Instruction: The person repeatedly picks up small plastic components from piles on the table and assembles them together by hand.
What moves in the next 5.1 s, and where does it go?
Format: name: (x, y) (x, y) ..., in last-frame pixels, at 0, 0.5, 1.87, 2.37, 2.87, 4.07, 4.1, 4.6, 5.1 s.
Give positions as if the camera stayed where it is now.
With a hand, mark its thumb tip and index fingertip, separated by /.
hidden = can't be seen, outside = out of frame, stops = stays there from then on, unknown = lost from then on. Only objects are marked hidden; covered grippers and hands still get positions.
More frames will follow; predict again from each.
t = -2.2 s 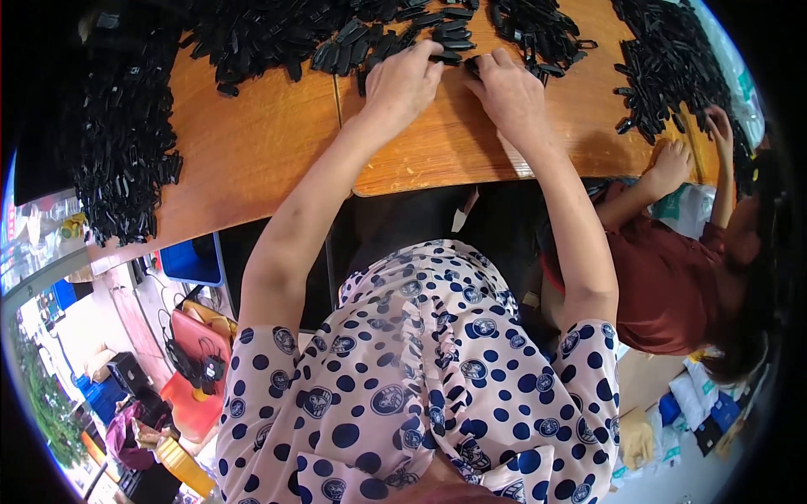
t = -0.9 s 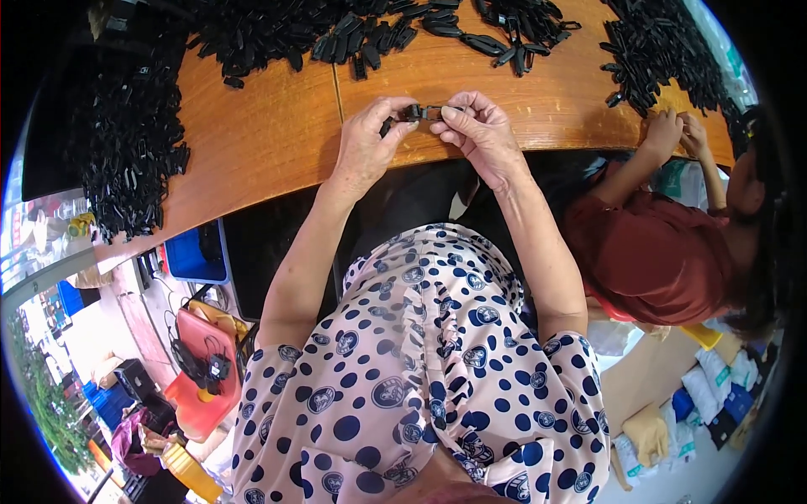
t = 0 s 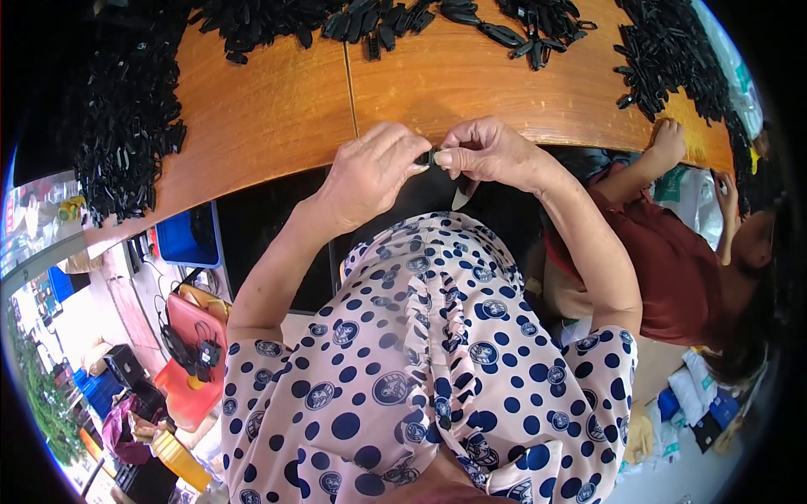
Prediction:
black plastic cover: (422, 157) (393, 154) hidden hidden hidden hidden hidden hidden hidden
black plastic clip frame: (435, 156) (402, 157) hidden hidden hidden hidden hidden hidden hidden
black plastic cover: hidden hidden (373, 49) (404, 89) (415, 109) (421, 103) (418, 101) (439, 99) hidden
black plastic clip frame: (502, 35) (502, 35) (493, 22) (429, 86) (438, 109) (430, 103) (428, 100) (444, 98) hidden
black plastic clip frame: hidden hidden hidden hidden hidden hidden hidden (527, 44) (507, 64)
left hand: (417, 167)/(423, 148) (399, 171)/(395, 153) (363, 49)/(378, 39) (401, 105)/(399, 83) (414, 124)/(411, 102) (434, 109)/(443, 100) (435, 105)/(446, 98) (453, 113)/(453, 85) (396, 70)/(402, 63)
right hand: (435, 157)/(446, 166) (411, 152)/(394, 172) (495, 30)/(498, 19) (447, 82)/(438, 75) (454, 100)/(446, 97) (438, 112)/(415, 124) (436, 110)/(416, 120) (535, 53)/(525, 38) (511, 61)/(504, 59)

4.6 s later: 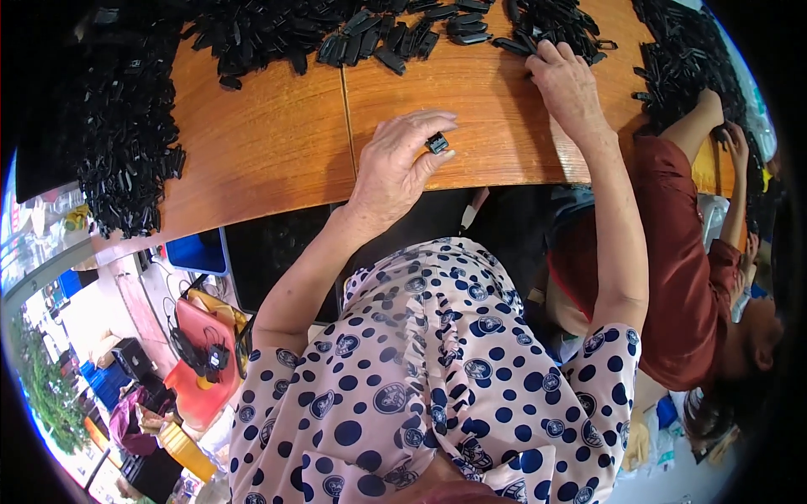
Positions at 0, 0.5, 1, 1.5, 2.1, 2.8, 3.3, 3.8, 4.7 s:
black plastic cover: (390, 60) (390, 60) (408, 88) (440, 140) (446, 155) (434, 170) (420, 186) (395, 209) (395, 223)
black plastic clip frame: (535, 66) (511, 95) (484, 127) (464, 141) (467, 159) (449, 172) (434, 186) (409, 216) (404, 216)
left hand: (450, 155)/(450, 127) (393, 102)/(399, 94) (403, 83)/(410, 70) (434, 145)/(450, 123) (447, 170)/(448, 142) (430, 177)/(433, 154) (421, 193)/(420, 173) (400, 223)/(406, 200) (401, 222)/(396, 198)
right hand: (543, 75)/(533, 59) (515, 93)/(508, 89) (489, 128)/(480, 122) (470, 139)/(466, 131) (476, 158)/(472, 149) (461, 166)/(458, 163) (442, 182)/(449, 182) (414, 211)/(383, 216) (392, 237)/(381, 207)

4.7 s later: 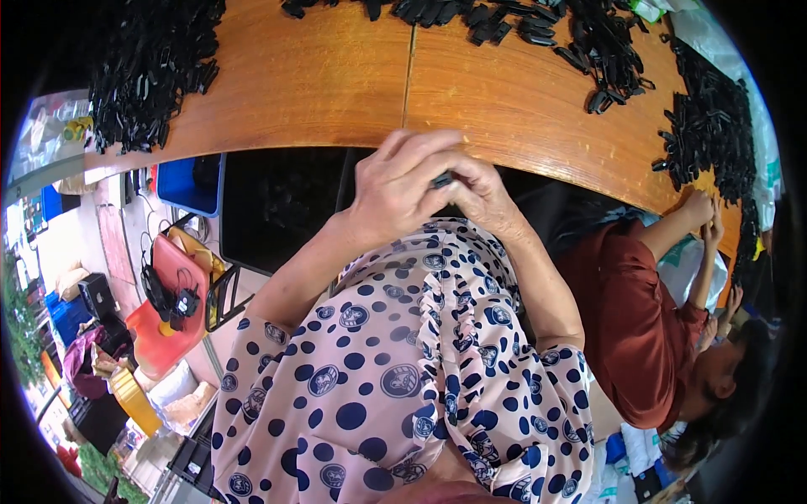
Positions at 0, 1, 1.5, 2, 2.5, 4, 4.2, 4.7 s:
black plastic cover: hidden (499, 33) (451, 76) (481, 114) (486, 139) (488, 145) (491, 124) hidden
black plastic clip frame: hidden (556, 96) (556, 89) (509, 122) (500, 144) (493, 165) (498, 134) hidden
left hand: (446, 183)/(449, 157) (499, 42)/(490, 25) (466, 92)/(464, 66) (478, 126)/(484, 105) (482, 149)/(492, 129) (489, 153)/(500, 144) (496, 127)/(505, 130) (451, 37)/(468, 34)
right hand: (430, 197)/(422, 167) (565, 108)/(572, 101) (540, 96)/(549, 73) (523, 126)/(526, 118) (512, 146)/(514, 137) (516, 161)/(469, 168) (509, 144)/(480, 160) (601, 103)/(598, 87)

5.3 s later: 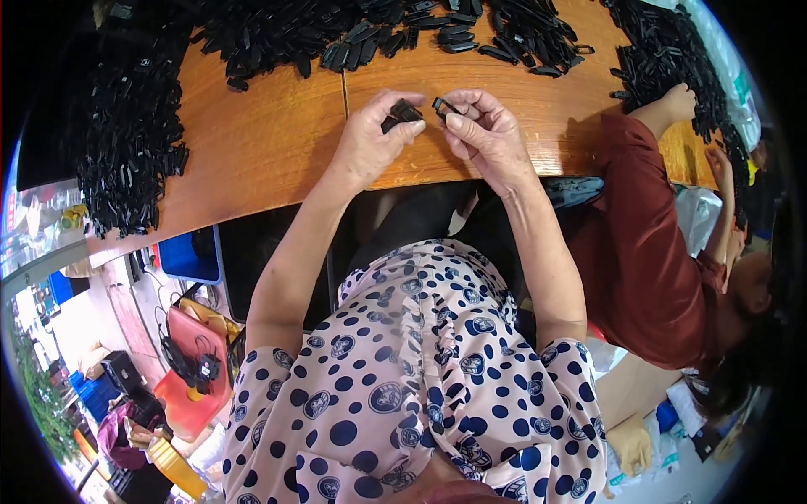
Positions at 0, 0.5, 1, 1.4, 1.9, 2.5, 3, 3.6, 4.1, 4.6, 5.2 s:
black plastic cover: (402, 115) (425, 125) (418, 158) (410, 172) (365, 187) hidden hidden hidden hidden hidden hidden
black plastic clip frame: (446, 110) (448, 129) (431, 160) (418, 174) (372, 191) hidden hidden hidden hidden hidden hidden
black plastic cover: hidden hidden hidden hidden hidden hidden (406, 42) (397, 62) (390, 124) (418, 145) (417, 161)
black plastic clip frame: hidden hidden hidden hidden hidden (452, 45) (478, 75) (480, 124) (450, 123) (448, 144) (437, 162)
left hand: (423, 128)/(423, 104) (430, 140)/(426, 116) (418, 170)/(418, 151) (417, 187)/(411, 167) (373, 191)/(385, 174) (260, 192)/(251, 179) (410, 32)/(404, 21) (400, 71)/(396, 66) (394, 134)/(398, 112) (419, 161)/(420, 135) (417, 177)/(418, 150)
right hand: (451, 114)/(447, 101) (457, 128)/(454, 119) (441, 157)/(443, 155) (429, 168)/(423, 172) (380, 193)/(363, 210) (470, 49)/(459, 29) (497, 76)/(488, 67) (500, 120)/(499, 103) (454, 129)/(452, 110) (455, 153)/(464, 140) (444, 166)/(443, 151)

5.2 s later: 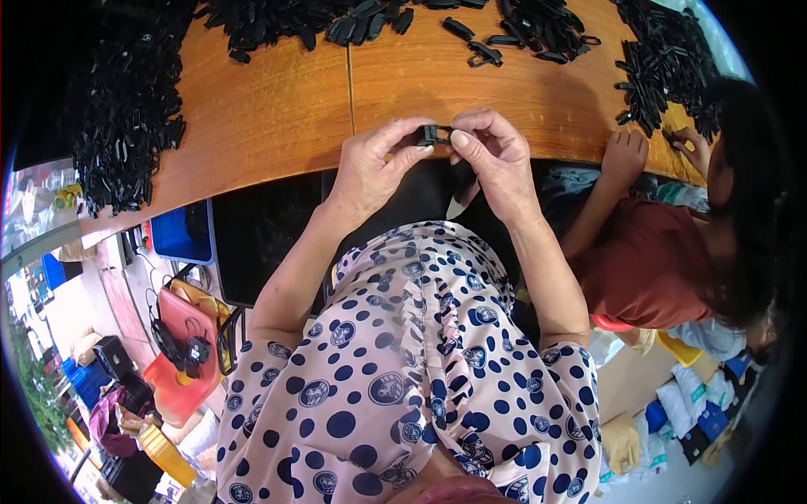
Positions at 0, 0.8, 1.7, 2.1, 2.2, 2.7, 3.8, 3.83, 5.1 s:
black plastic cover: (425, 135) (436, 168) hidden hidden hidden hidden hidden hidden hidden
black plastic clip frame: (446, 135) (448, 173) hidden hidden hidden hidden hidden hidden hidden
black plastic cover: hidden hidden (455, 22) (456, 23) (443, 24) (388, 96) (423, 150) (424, 151) (258, 228)
black plastic clip frame: (485, 53) (485, 53) (482, 61) (511, 62) (511, 62) (478, 75) (439, 153) (438, 154) (263, 222)
black plastic clip frame: (458, 29) (458, 29) (484, 34) (525, 33) (533, 34) (521, 56) stops
left hand: (424, 151)/(426, 124) (436, 183)/(442, 160) (466, 28)/(438, 28) (453, 32)/(440, 24) (443, 34)/(432, 29) (395, 100)/(394, 91) (421, 164)/(419, 142) (422, 166)/(419, 144) (275, 226)/(267, 205)
right hand: (453, 139)/(453, 124) (452, 168)/(441, 169) (485, 55)/(493, 46) (514, 31)/(510, 35) (529, 28)/(520, 28) (488, 82)/(480, 59) (449, 149)/(445, 154) (447, 150)/(445, 157) (413, 165)/(404, 143)

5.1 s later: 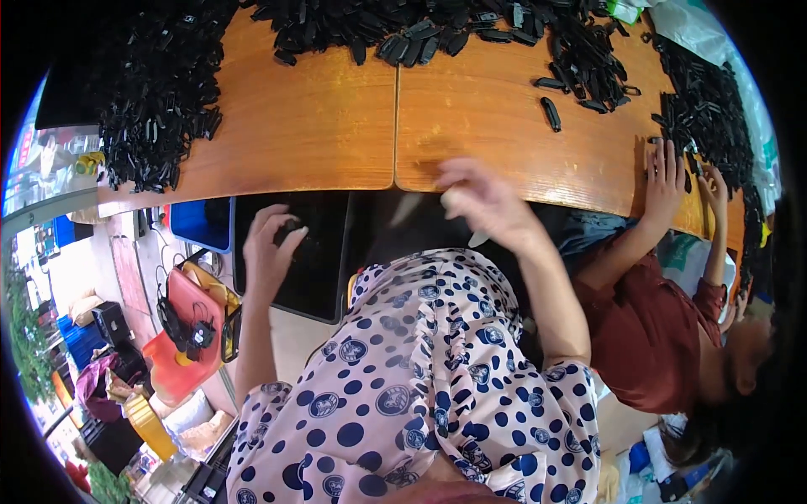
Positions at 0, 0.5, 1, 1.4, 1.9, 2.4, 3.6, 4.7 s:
black plastic clip frame: (551, 113) (548, 112) (528, 108) (530, 141) (514, 144) (508, 170) (481, 176) hidden
black plastic cover: hidden hidden (404, 56) (390, 65) (488, 128) (484, 156) (469, 159) hidden
left hand: (304, 231)/(298, 210) (375, 44)/(361, 43) (404, 50)/(398, 44) (389, 76)/(397, 56) (478, 134)/(481, 120) (478, 169)/(485, 146) (474, 162)/(488, 159) (399, 95)/(416, 88)
right hand: (447, 198)/(440, 173) (558, 108)/(563, 105) (523, 112)/(530, 95) (521, 134)/(525, 125) (520, 138)/(511, 129) (513, 164)/(504, 158) (491, 175)/(464, 191) (559, 91)/(558, 77)

